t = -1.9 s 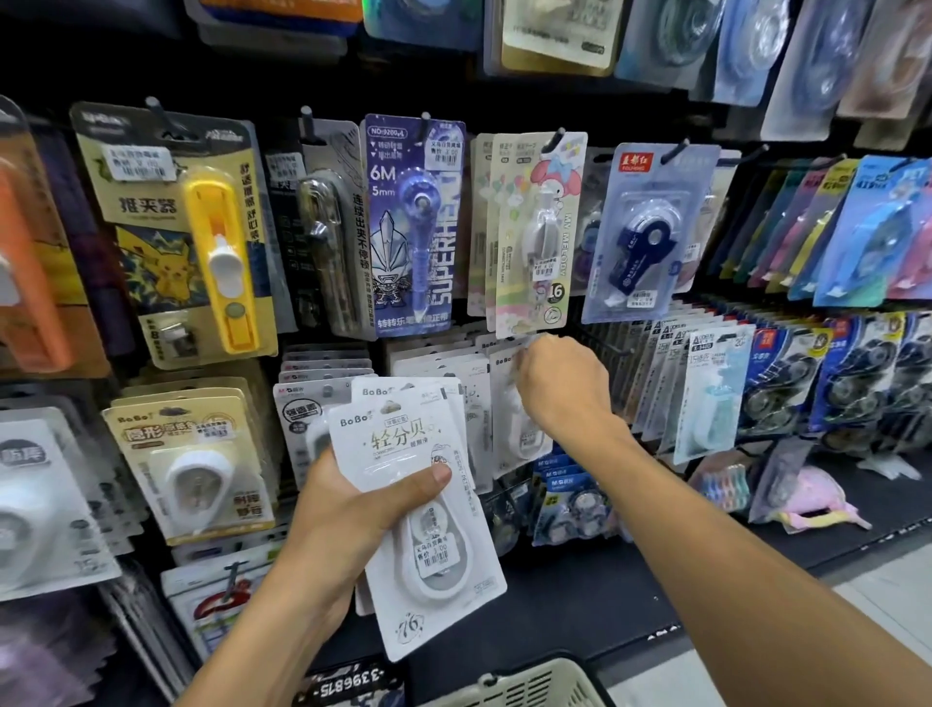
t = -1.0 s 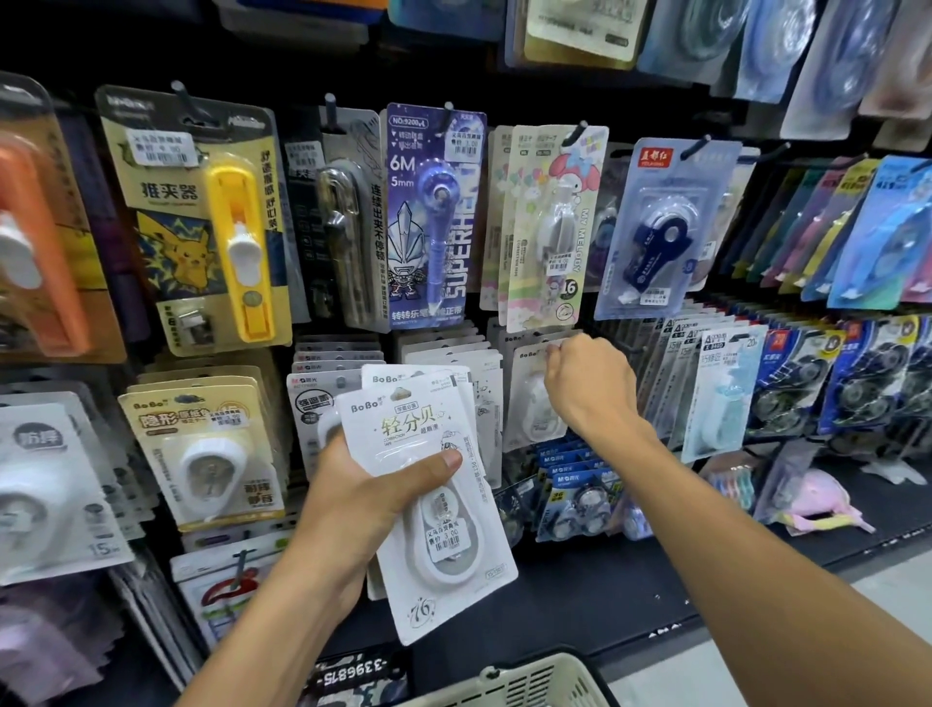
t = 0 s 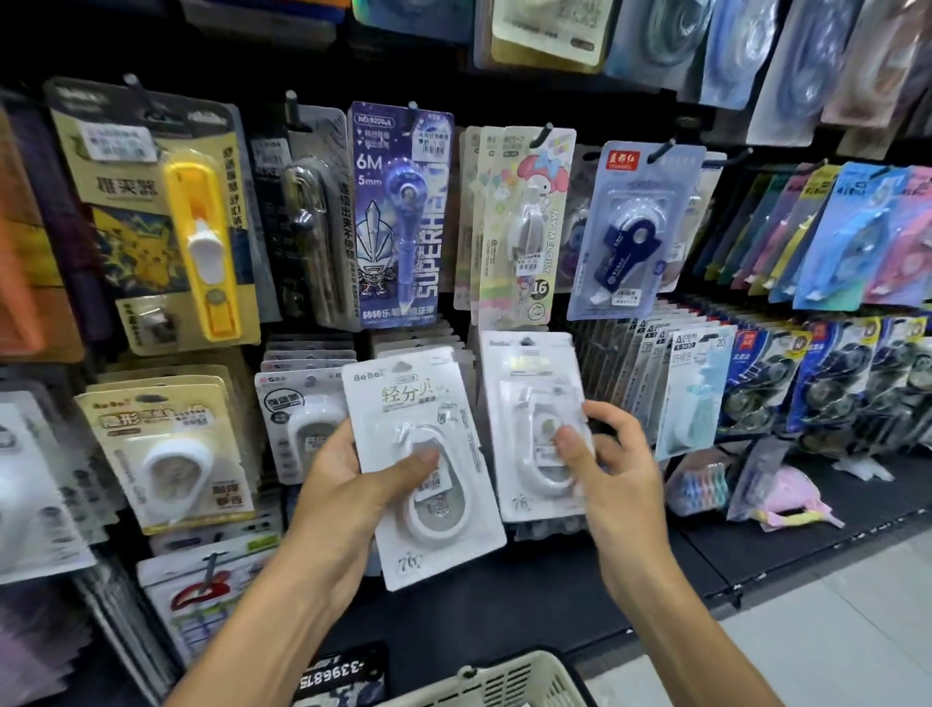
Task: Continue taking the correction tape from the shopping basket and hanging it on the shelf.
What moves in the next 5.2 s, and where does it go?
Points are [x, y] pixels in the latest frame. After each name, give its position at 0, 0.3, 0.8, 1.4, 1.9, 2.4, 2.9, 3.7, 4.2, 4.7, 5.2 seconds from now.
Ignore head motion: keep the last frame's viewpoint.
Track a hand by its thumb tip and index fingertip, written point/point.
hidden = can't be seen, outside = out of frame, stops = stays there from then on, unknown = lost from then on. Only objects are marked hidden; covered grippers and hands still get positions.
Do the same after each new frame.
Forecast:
white correction tape pack: [536, 426] [558, 430] hidden hidden hidden hidden hidden hidden hidden hidden hidden
white correction tape pack: [424, 469] [408, 443] [502, 424] [513, 412] stops
left hand: [439, 467]/[416, 409] [422, 443]/[403, 399] [447, 445]/[431, 408] [409, 546]/[408, 520] outside outside outside outside outside outside outside
right hand: [563, 428]/[573, 414] [589, 425]/[595, 409] [517, 457]/[541, 409] [521, 551]/[518, 524] outside outside outside outside outside outside outside

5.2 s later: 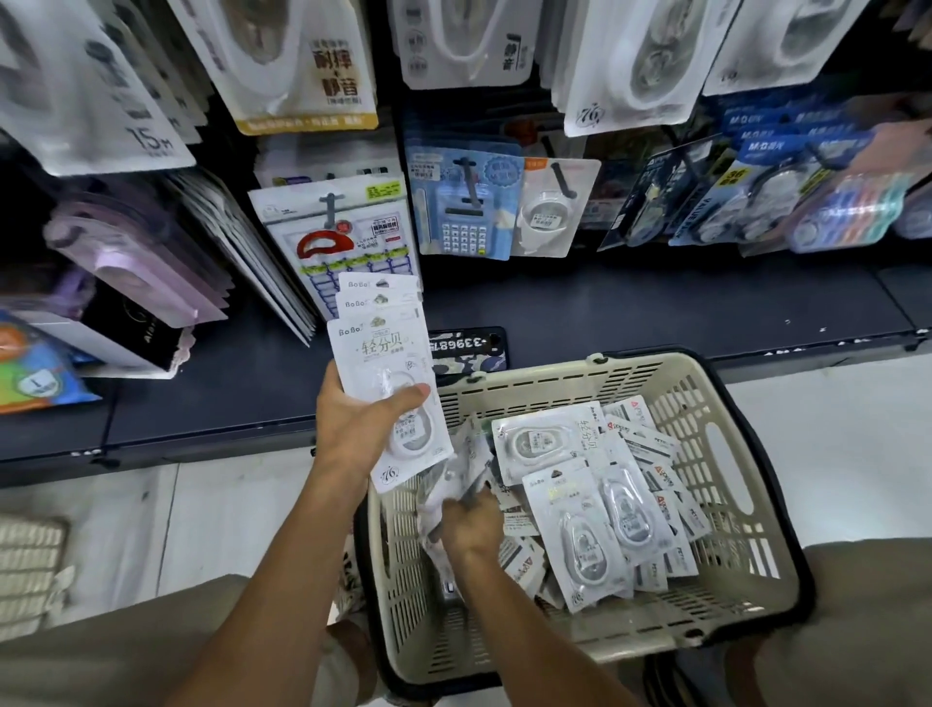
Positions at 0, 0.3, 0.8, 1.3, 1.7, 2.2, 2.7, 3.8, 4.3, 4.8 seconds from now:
stack of white correction tape packs: [390, 382] [419, 404] [485, 423] [513, 415] [575, 378] hidden hidden hidden hidden hidden
white correction tape pack: [390, 396] [419, 413] hidden hidden hidden hidden hidden hidden hidden hidden
white correction tape pack: [456, 488] [546, 447] [590, 422] [572, 413] [651, 367] outside outside outside outside hidden
white correction tape pack: hidden [542, 528] [533, 487] [523, 438] [562, 388] [748, 145] [759, 48] outside outside outside
left hand: [426, 393]/[382, 356] [452, 401]/[412, 367] [515, 407]/[498, 395] [553, 434]/[544, 396] [612, 428]/[589, 364] [866, 192]/[790, 81] [872, 106]/outside outside outside outside
right hand: [450, 502]/[450, 495] [561, 475]/[555, 444] [618, 395]/[591, 385] [571, 381]/[584, 376] [624, 366]/[632, 340] outside outside outside outside outside

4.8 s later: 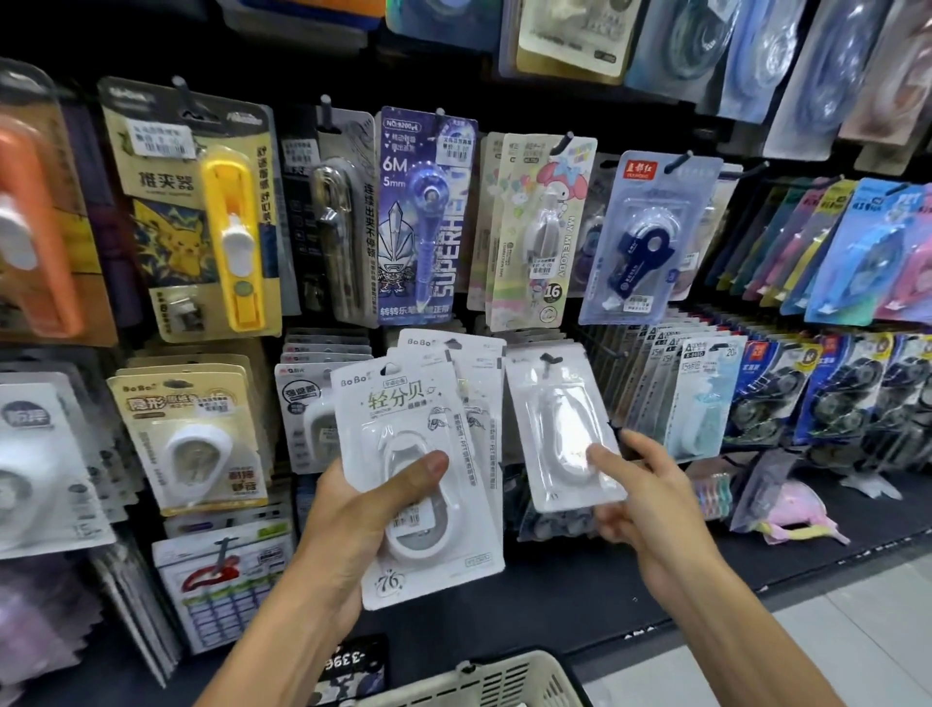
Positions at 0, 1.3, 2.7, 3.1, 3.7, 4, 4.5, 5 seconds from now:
stack of white correction tape packs: [415, 474] [401, 451] [495, 410] [550, 431] [518, 385] [504, 367] [492, 470] [492, 470]
left hand: [446, 479]/[433, 432] [439, 468]/[408, 422] [507, 425]/[503, 409] [452, 454]/[442, 379] [448, 475]/[452, 394] [441, 483]/[448, 398] outside outside
right hand: [589, 448]/[606, 439] [583, 460]/[594, 446] [513, 450]/[550, 401] [577, 456]/[576, 427] [525, 446]/[522, 393] [497, 427]/[483, 375] outside outside

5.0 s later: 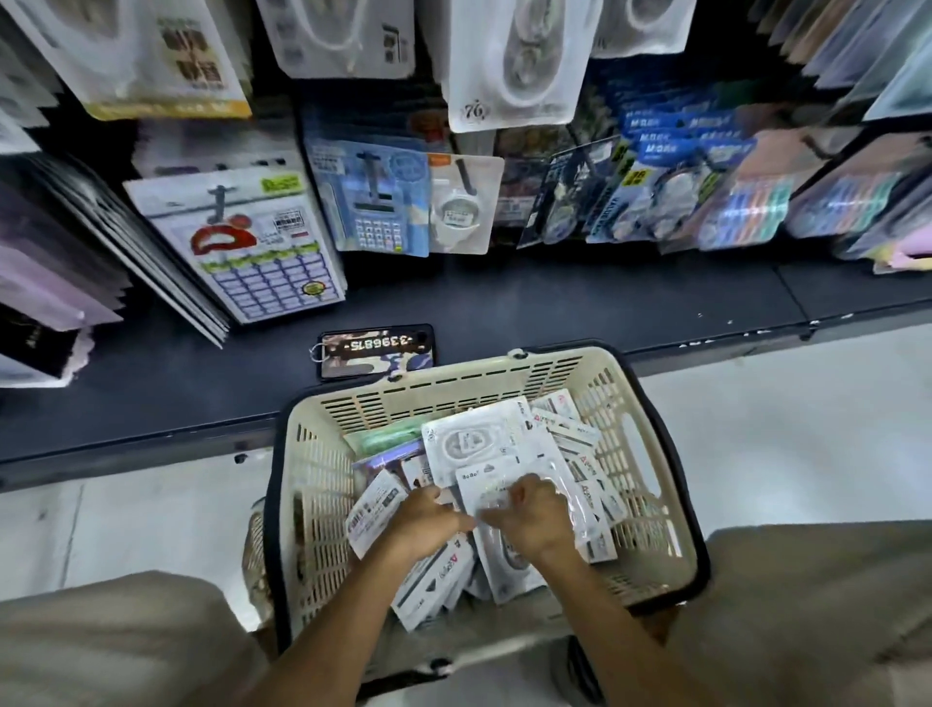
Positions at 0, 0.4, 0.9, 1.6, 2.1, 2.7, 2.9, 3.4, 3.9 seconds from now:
stack of white correction tape packs: [502, 532] [487, 510] [394, 482] [429, 502] [437, 505] [400, 490] [400, 478] [414, 491] [400, 489]
white correction tape pack: hidden hidden hidden [545, 472] [445, 491] [396, 480] [397, 470] [413, 478] [397, 476]
light blue 30m correction tape pack: hidden hidden hidden hidden hidden hidden [490, 453] [536, 438] [465, 439]
left hand: [474, 524]/[447, 496] [495, 486]/[484, 494] [406, 486]/[401, 474] [443, 495]/[436, 479] [426, 460]/[444, 478] [414, 468]/[395, 471] [413, 455]/[398, 448] [432, 477]/[415, 459] [432, 470]/[427, 457]
right hand: [474, 516]/[504, 495] [463, 497]/[488, 454] [484, 456]/[485, 446] [542, 500]/[574, 457] [453, 481]/[457, 491] [495, 496]/[486, 485] [527, 447]/[520, 455] [597, 407]/[592, 411] [460, 528]/[465, 529]

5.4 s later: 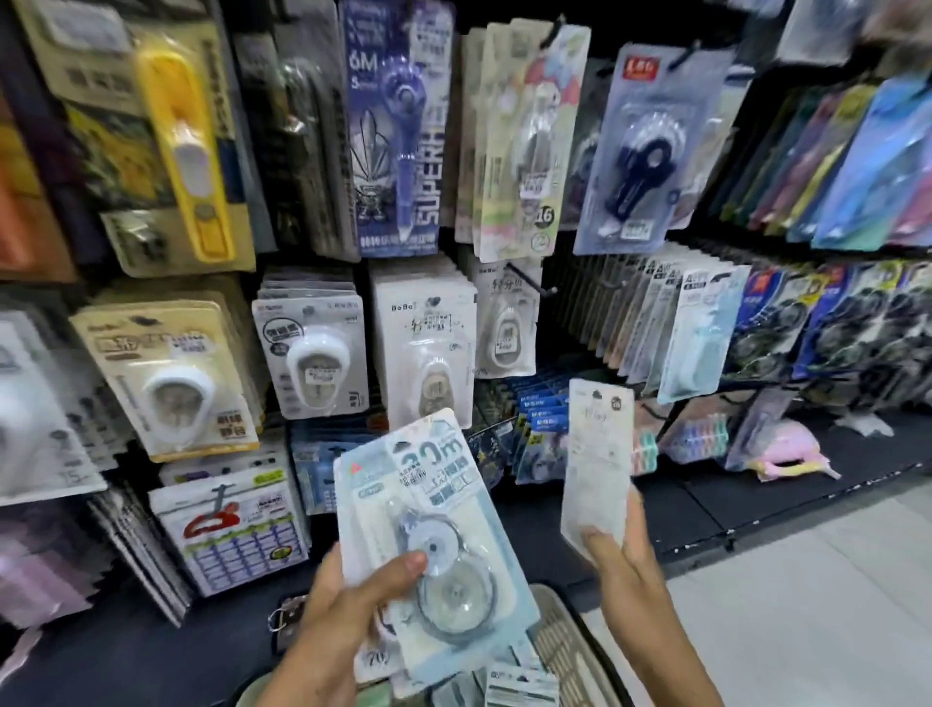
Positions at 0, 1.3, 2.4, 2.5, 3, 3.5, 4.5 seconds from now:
stack of white correction tape packs: [373, 627] [395, 435] [426, 437] [438, 447] [438, 455] [436, 427] [447, 390]
white correction tape pack: hidden [386, 409] [425, 404] [437, 412] [540, 340] [527, 324] hidden
white correction tape pack: [599, 469] [537, 270] [537, 270] [537, 270] hidden hidden hidden
light blue 30m correction tape pack: [434, 547] [482, 403] [590, 318] stops
left hand: [427, 582]/[405, 518] [454, 420]/[441, 379] [474, 398]/[444, 362] [471, 400]/[443, 366] [451, 415]/[448, 382] [468, 390]/[440, 357] [459, 376]/[445, 339]
right hand: [581, 520]/[598, 448] [500, 408]/[492, 395] [458, 428]/[477, 392] [460, 428]/[476, 381] [554, 363]/[555, 362] [539, 391]/[566, 370] [560, 378]/[586, 349]

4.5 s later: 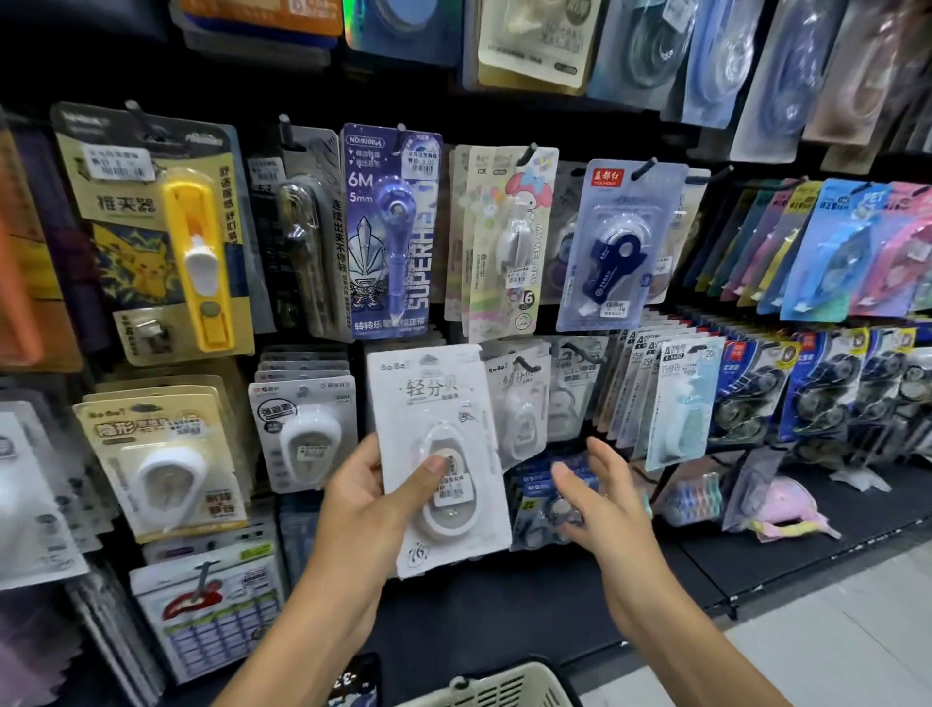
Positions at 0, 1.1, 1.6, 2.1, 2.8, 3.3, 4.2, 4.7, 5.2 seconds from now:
stack of white correction tape packs: [438, 459] [514, 415] stops
purple 30m correction tape pack: hidden hidden hidden hidden hidden [577, 581] [623, 463] [630, 435] [594, 375]
light blue 30m correction tape pack: hidden hidden hidden hidden hidden [545, 601] [555, 548] [560, 521] [599, 471]
bunch of purple correction tape packs: hidden outside outside outside [423, 694] [501, 634] [523, 569] [535, 533] [560, 472]
left hand: [446, 465]/[433, 424] [393, 630]/[400, 605] outside outside [462, 655]/[450, 622] [491, 607]/[499, 571] unknown
right hand: [545, 460]/[570, 428] [503, 599]/[497, 579] outside outside outside/[445, 655] [563, 567]/[523, 561] [647, 483]/[628, 481] [656, 434]/[647, 423] [578, 480]/[574, 435]

